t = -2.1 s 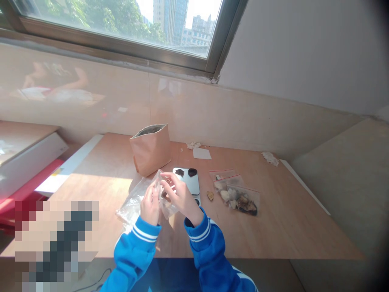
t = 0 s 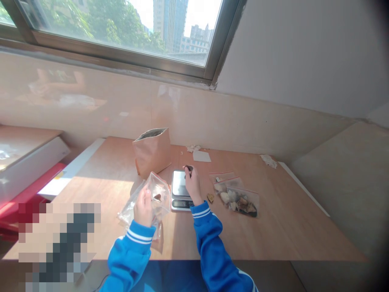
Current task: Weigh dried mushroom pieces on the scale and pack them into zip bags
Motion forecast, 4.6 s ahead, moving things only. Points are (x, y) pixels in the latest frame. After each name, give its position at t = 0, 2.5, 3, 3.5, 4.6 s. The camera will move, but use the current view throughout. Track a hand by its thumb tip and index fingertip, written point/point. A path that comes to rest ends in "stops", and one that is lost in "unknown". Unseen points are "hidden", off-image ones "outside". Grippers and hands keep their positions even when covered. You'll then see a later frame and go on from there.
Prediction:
clear zip bag being filled: (157, 197) (167, 201) (177, 208) (180, 203) (183, 202)
right hand: (186, 167)/(182, 168) (178, 207)/(175, 203) (200, 200)/(195, 201) (205, 198)/(200, 194) (211, 193)/(205, 192)

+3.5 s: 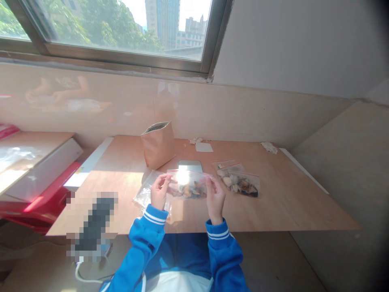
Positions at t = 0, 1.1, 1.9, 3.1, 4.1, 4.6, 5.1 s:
left hand: (170, 176)/(171, 177) (174, 175)/(173, 175) (171, 175)/(170, 175) (178, 173)/(177, 173) (187, 179)/(191, 177) (185, 177)/(189, 176) (181, 174)/(183, 175)
right hand: (208, 179)/(204, 177) (214, 174)/(209, 175) (205, 176)/(201, 176) (205, 174)/(202, 173) (189, 178)/(188, 184) (195, 180)/(191, 185) (196, 179)/(191, 183)

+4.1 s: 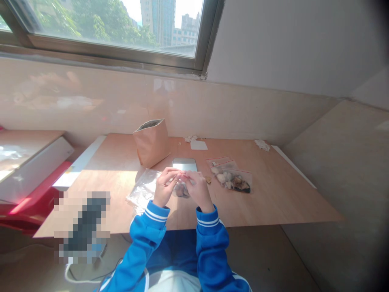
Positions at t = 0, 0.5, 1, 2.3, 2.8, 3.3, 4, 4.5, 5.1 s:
clear zip bag being filled: (182, 185) (184, 185) (182, 184) (168, 164) (168, 164) (171, 168) (232, 179) (236, 181) (236, 181)
left hand: (180, 176)/(184, 175) (178, 174)/(182, 173) (174, 172)/(177, 173) (159, 150)/(158, 150) (158, 153)/(157, 152) (154, 155)/(156, 158) (167, 177)/(169, 174) (162, 186)/(161, 177) (156, 186)/(153, 178)
right hand: (182, 175)/(181, 181) (189, 177)/(184, 182) (190, 176)/(185, 180) (177, 147)/(177, 153) (178, 153)/(179, 157) (188, 161)/(187, 166) (243, 163)/(241, 168) (197, 165)/(197, 160) (186, 168)/(190, 161)

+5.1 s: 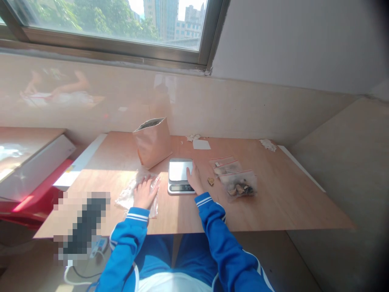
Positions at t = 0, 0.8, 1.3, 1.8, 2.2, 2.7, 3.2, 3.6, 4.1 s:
clear zip bag being filled: (240, 185) (240, 185) (240, 185) (240, 185) (240, 185) (240, 185) (245, 184) (248, 184) (249, 183)
brown paper pouch with red label: (153, 144) (153, 144) (153, 144) (153, 144) (153, 144) (159, 145) (163, 148) (164, 148) (166, 154)
digital kitchen scale: (182, 177) (190, 177) stops
tan dried mushroom piece: (211, 181) (211, 181) (205, 176) (198, 172) stops
left hand: (157, 186)/(154, 178) (178, 186)/(179, 176) (179, 193)/(179, 180) (169, 188)/(171, 180) (146, 146)/(142, 136) (150, 136)/(151, 136) (152, 144)/(147, 137) (152, 146)/(152, 140) (156, 157)/(159, 151)
right hand: (188, 168)/(192, 161) (198, 169)/(200, 163) (210, 184)/(207, 179) (197, 171)/(196, 168) (210, 193)/(205, 188) (198, 200)/(192, 194) (231, 188)/(237, 179) (218, 175)/(218, 165) (209, 163)/(205, 156)

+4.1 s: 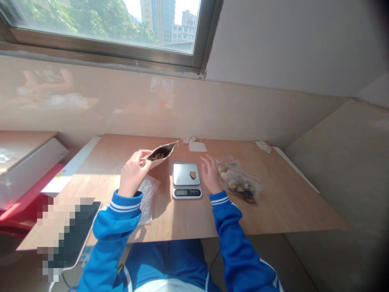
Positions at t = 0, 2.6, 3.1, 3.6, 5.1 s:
brown paper pouch with red label: (157, 159) (160, 170) (159, 170) (161, 171) (162, 169)
left hand: (149, 161)/(152, 155) (150, 191)/(151, 183) (149, 192)/(151, 184) (150, 190)/(151, 181) (153, 184)/(154, 177)

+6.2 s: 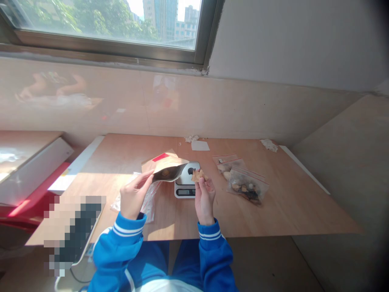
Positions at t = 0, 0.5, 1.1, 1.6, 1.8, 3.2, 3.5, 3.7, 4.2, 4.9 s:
brown dried mushroom piece: (198, 175) (190, 175) (188, 170) stops
left hand: (152, 178)/(153, 173) (150, 180)/(151, 175) (149, 179)/(149, 174) (149, 181)/(149, 176) (150, 181)/(150, 176) (153, 188)/(154, 184) (156, 189)/(157, 185) (156, 189)/(157, 186) (156, 182)/(156, 182) (149, 171)/(148, 172)
right hand: (200, 178)/(199, 176) (186, 173)/(184, 172) (192, 173)/(189, 172) (189, 181)/(188, 174) (189, 187)/(186, 182) unknown

